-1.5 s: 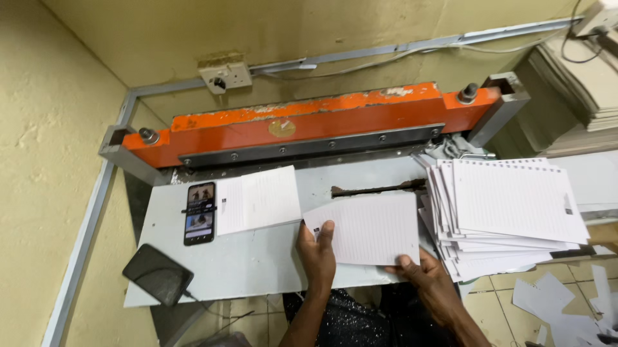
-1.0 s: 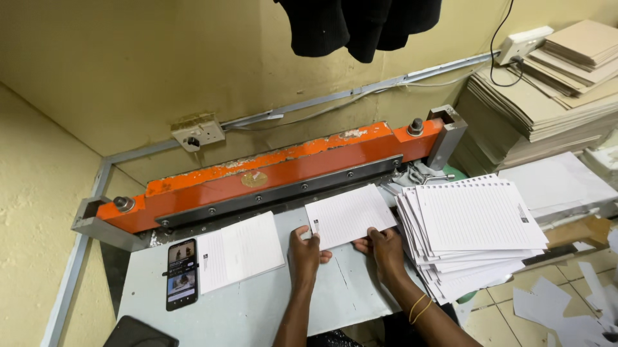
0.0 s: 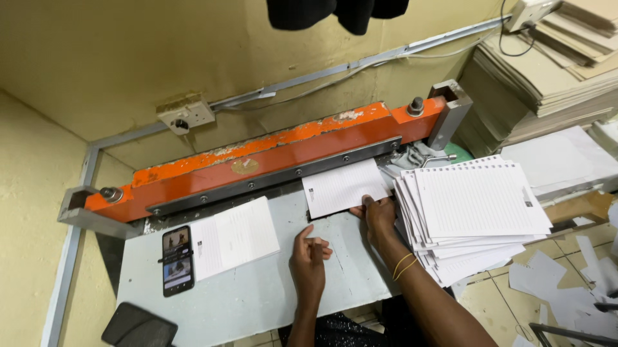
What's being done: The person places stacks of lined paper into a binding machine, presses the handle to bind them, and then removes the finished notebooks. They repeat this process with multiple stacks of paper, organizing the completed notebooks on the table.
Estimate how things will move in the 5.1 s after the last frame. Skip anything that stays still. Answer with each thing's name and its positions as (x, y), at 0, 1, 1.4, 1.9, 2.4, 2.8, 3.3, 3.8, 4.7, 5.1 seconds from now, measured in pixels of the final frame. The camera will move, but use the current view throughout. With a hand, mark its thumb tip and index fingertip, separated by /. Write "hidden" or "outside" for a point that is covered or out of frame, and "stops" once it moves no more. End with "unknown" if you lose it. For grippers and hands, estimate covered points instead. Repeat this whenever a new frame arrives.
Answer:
stack of lined paper: (345, 188) (416, 195) (457, 199) (457, 199) (457, 199) (457, 199) (457, 199) (457, 199) (457, 199) hidden
stack of lined paper: hidden hidden (259, 262) (320, 250) (332, 251) (337, 217) (341, 191) (344, 191) (344, 214) (464, 194)
left hand: (317, 238)/(313, 226) (242, 258)/(246, 253) (262, 285)/(264, 282) (269, 266)/(275, 251) (306, 258)/(297, 259) (312, 219)/(304, 220) (309, 214)/(303, 207) (308, 210)/(303, 201) (249, 262)/(248, 256) (244, 257)/(248, 254)

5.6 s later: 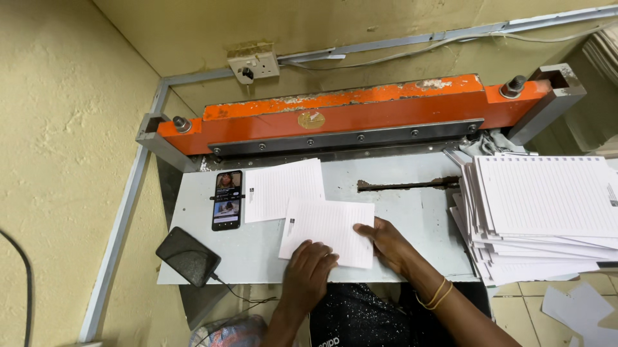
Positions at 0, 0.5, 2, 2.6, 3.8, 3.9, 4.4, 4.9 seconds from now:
stack of lined paper: (328, 231) (389, 229) (403, 164) (400, 166) (543, 192) (546, 198) stops
stack of lined paper: hidden hidden hidden hidden hidden hidden (344, 234) (383, 235)
left hand: (326, 256)/(327, 249) (349, 228)/(352, 214) (365, 177)/(358, 169) (372, 234)/(375, 227) (289, 210)/(296, 205) (290, 208)/(294, 204) (287, 222)/(276, 205) (344, 234)/(343, 226)
right hand: (352, 226)/(349, 226) (419, 235)/(413, 229) (420, 180)/(419, 182) (419, 180)/(420, 180) (518, 237)/(519, 223) (475, 235)/(463, 224) (370, 231)/(376, 230) (406, 239)/(408, 250)

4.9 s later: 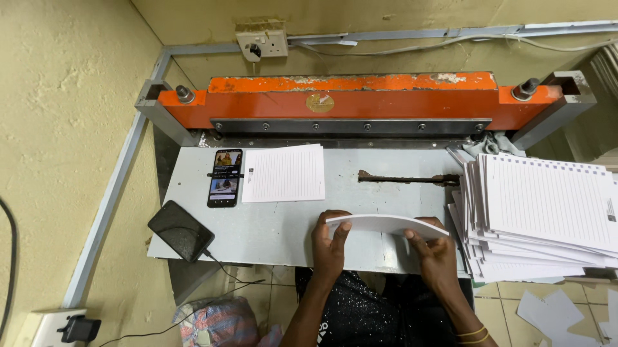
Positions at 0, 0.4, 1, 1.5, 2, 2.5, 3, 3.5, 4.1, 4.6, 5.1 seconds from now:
stack of lined paper: (386, 227) (385, 232) (403, 173) (406, 160) (407, 159) (406, 158) (529, 153) (544, 190) stops
stack of lined paper: hidden hidden hidden hidden hidden hidden hidden (304, 194) (390, 227) (390, 232) (408, 172)
left hand: (348, 222)/(348, 214) (352, 228)/(348, 221) (375, 163)/(361, 162) (368, 169)/(361, 161) (369, 173)/(362, 164) (317, 218)/(317, 207) (293, 196)/(296, 195) (303, 215)/(308, 212) (341, 221)/(345, 218) (354, 225)/(348, 220) (372, 171)/(360, 169)
right hand: (408, 232)/(408, 243) (406, 237)/(404, 239) (424, 196)/(414, 202) (425, 175)/(421, 179) (425, 175)/(423, 176) (424, 175)/(423, 178) (537, 202)/(524, 215) (456, 235)/(433, 231) (420, 236)/(418, 229) (412, 239)/(410, 242) (419, 199)/(409, 202)

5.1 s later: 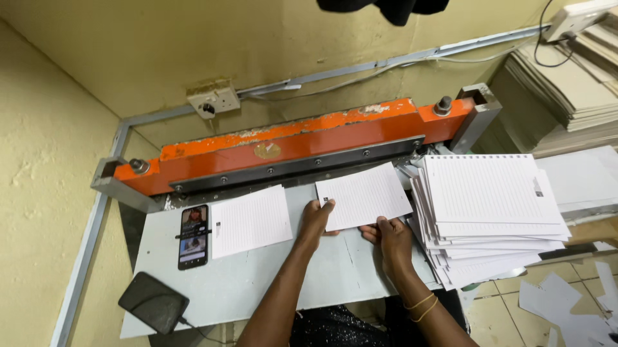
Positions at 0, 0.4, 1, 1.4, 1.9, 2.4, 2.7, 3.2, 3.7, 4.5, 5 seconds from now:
stack of lined paper: (363, 197) (361, 187) (360, 186) (362, 185) (358, 187) (506, 152) (487, 184) (483, 188) stops
stack of lined paper: hidden hidden hidden hidden hidden hidden hidden (237, 221) (311, 253) (336, 258) (356, 199)
left hand: (332, 202)/(322, 201) (329, 209)/(322, 202) (328, 203)/(322, 191) (327, 202)/(321, 189) (315, 210)/(310, 199) (262, 245)/(260, 244) (259, 243)/(261, 240) (261, 243)/(261, 239) (281, 254)/(289, 248) (310, 258)/(305, 253) (330, 196)/(315, 189)
right hand: (379, 219)/(372, 224) (378, 201)/(376, 204) (379, 199)/(379, 199) (378, 199)/(380, 198) (373, 204)/(376, 209) (508, 207)/(497, 185) (454, 229)/(448, 212) (269, 218)/(270, 221) (361, 250)/(363, 232) (370, 259)/(385, 278) (378, 221)/(370, 226)

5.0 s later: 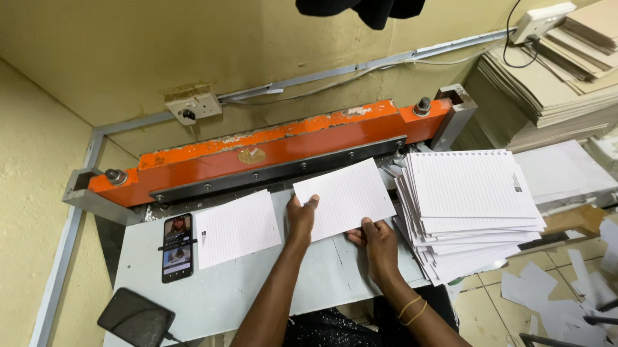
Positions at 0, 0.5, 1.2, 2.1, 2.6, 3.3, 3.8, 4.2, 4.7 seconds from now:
stack of lined paper: (345, 199) (349, 186) (351, 184) (496, 157) (477, 188) stops
stack of lined paper: hidden hidden hidden hidden (244, 225) (322, 256) (300, 239) (300, 252) (289, 282)
pile of unpunched lined sheets: (238, 228) (238, 228) (238, 228) (238, 228) (238, 228) (238, 228) (241, 218) (270, 279) (267, 290)
left hand: (318, 197)/(302, 190) (313, 207)/(308, 200) (314, 204)/(307, 199) (258, 246)/(257, 242) (255, 247)/(256, 242) (273, 267)/(279, 257) (229, 210)/(224, 202) (238, 257)/(236, 240) (251, 322)/(260, 316)
right hand: (367, 220)/(359, 225) (367, 199)/(365, 203) (369, 198)/(368, 200) (537, 222)/(519, 220) (398, 244)/(385, 238) (352, 258)/(365, 266) (325, 241)/(325, 225) (326, 247)/(340, 253) (285, 265)/(278, 243)

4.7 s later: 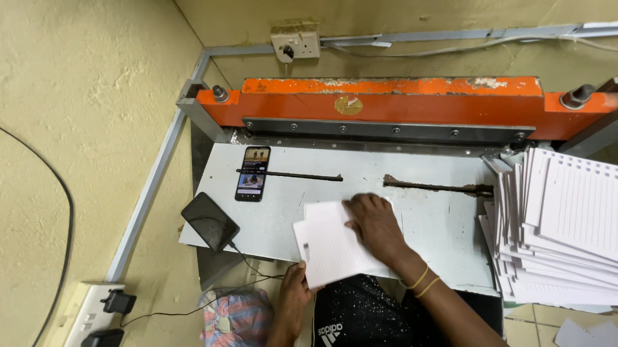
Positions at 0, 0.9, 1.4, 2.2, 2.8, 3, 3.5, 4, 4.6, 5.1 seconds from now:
stack of lined paper: (346, 241) (405, 227) (405, 228) (432, 174) (440, 165) (439, 165) (435, 167) (433, 170) outside outside
left hand: (303, 263)/(310, 261) (374, 225)/(365, 200) (375, 223)/(371, 222) (392, 169)/(387, 173) (400, 172)/(393, 159) (400, 171)/(392, 156) (380, 245)/(381, 234) (376, 261)/(379, 253) (381, 263)/(387, 256) (414, 261)/(418, 254)
right hand: (347, 224)/(345, 202) (432, 240)/(439, 218) (429, 242)/(433, 239) (451, 197)/(442, 200) (461, 182)/(459, 184) (460, 183)/(460, 184) (459, 184)/(462, 180) (452, 187)/(451, 193) (553, 252)/(584, 214) (548, 224)/(572, 213)

